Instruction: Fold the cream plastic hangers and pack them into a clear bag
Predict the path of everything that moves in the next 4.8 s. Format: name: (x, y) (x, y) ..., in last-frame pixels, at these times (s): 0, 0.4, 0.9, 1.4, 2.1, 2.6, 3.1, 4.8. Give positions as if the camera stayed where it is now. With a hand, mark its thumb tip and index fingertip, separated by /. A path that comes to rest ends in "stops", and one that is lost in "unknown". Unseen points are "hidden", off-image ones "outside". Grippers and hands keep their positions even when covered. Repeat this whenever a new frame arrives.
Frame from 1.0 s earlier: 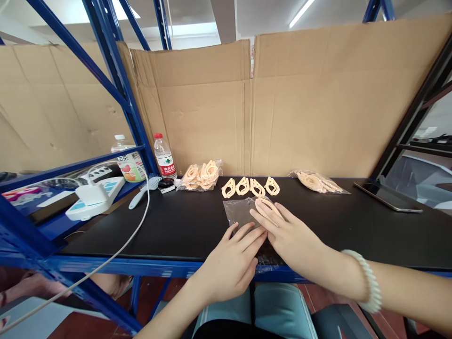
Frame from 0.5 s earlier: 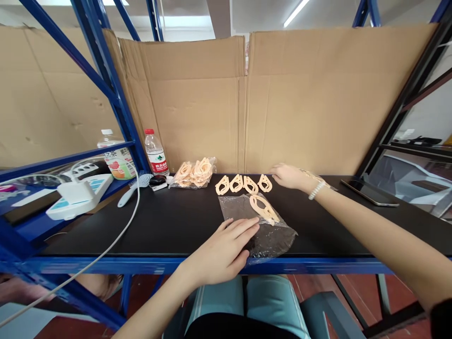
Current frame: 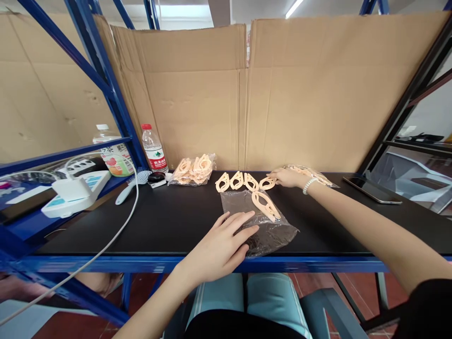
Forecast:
folded cream plastic hanger: (268, 183) (286, 194) (288, 193) (300, 222) (303, 223) (277, 259) (238, 212) (234, 206)
left hand: (244, 244)/(261, 230) (247, 244)/(256, 230) (248, 245)/(253, 230) (245, 244)/(253, 226) (245, 245)/(251, 224) (245, 246)/(252, 217) (243, 247)/(252, 215) (243, 247)/(254, 219)
right hand: (274, 182)/(266, 179) (298, 208)/(290, 195) (303, 213)/(289, 206) (319, 264)/(299, 246) (333, 256)/(317, 241) outside/(295, 313) (246, 238)/(237, 233) unknown

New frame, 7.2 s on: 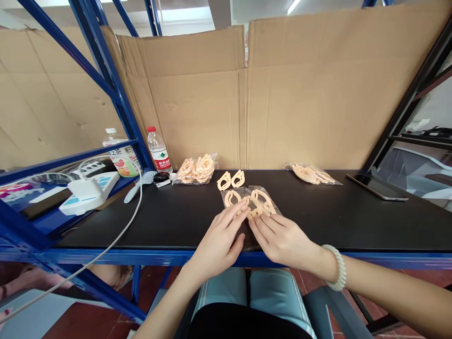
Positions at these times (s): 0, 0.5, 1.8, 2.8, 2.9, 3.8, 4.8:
folded cream plastic hanger: (253, 208) (259, 201) stops
folded cream plastic hanger: (238, 179) (238, 179) hidden (287, 199) (290, 204) (298, 233) (251, 200)
left hand: (240, 233)/(254, 209) (239, 234)/(255, 216) (237, 238)/(252, 238) (218, 215)/(221, 206) (234, 233)/(238, 226) (233, 231)/(245, 228) (234, 233)/(243, 209)
right hand: (257, 229)/(251, 220) (263, 214)/(259, 205) unknown

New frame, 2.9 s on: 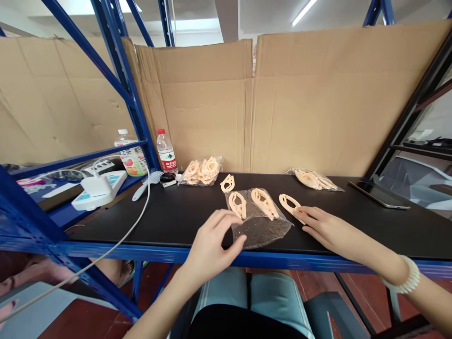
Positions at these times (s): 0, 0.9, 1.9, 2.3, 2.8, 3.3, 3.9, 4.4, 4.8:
folded cream plastic hanger: (292, 207) (301, 234) (255, 202) stops
folded cream plastic hanger: (227, 184) (227, 184) (227, 184) (227, 184) (228, 184) (265, 187) (290, 206) (303, 223) (313, 219)
left hand: (239, 232)/(243, 225) (238, 230)/(249, 228) (239, 232)/(248, 209) (239, 233)/(249, 228) (240, 234)/(248, 233) (242, 233)/(250, 233) (241, 234)/(253, 225) (242, 234)/(253, 224) (243, 233)/(253, 214)
right hand: (303, 226)/(290, 213) (334, 274)/(309, 253) (244, 220)/(239, 217) (267, 183)/(262, 186) (235, 178)/(224, 178) (276, 191)/(269, 189) (304, 219)/(300, 219) (321, 258)/(305, 239) (364, 270)/(335, 243)

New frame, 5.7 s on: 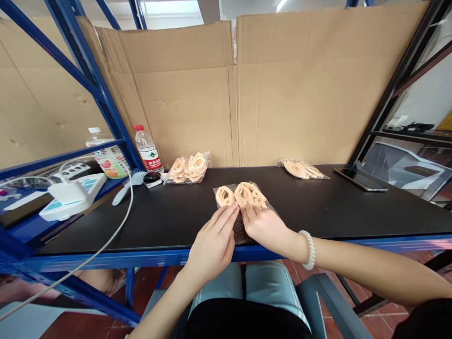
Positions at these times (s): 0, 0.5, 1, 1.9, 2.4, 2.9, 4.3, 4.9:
clear plastic bag: (245, 211) (245, 211) (244, 212) (241, 213) (243, 212) (243, 212) (248, 232) (248, 234)
folded cream plastic hanger: (258, 196) (258, 196) (258, 196) (261, 211) (261, 210) (261, 210) (267, 231) (267, 233)
folded cream plastic hanger: (225, 198) (225, 198) (225, 198) (225, 213) (225, 212) (225, 212) (227, 229) (227, 230)
folded cream plastic hanger: (254, 197) (254, 197) (254, 197) (256, 212) (256, 210) (257, 210) (261, 232) (261, 233)
folded cream plastic hanger: (246, 196) (246, 196) (246, 196) (248, 211) (247, 209) (248, 210) (251, 229) (251, 230)
folded cream plastic hanger: (243, 198) (242, 197) (242, 197) (245, 212) (244, 210) (244, 211) (248, 230) (248, 230)
left hand: (230, 232)/(242, 208) (222, 234)/(233, 216) (220, 229)/(225, 224) (209, 222)/(207, 217) (210, 221)/(222, 217) (210, 226)/(221, 217) (215, 253)/(216, 251) (213, 251)/(217, 244)
right hand: (251, 213)/(243, 206) (289, 217)/(279, 208) (273, 211)/(271, 212) (274, 211)/(278, 209) (275, 214)/(266, 214) (278, 216)/(263, 212) (285, 257)/(274, 240) (290, 247)/(276, 235)

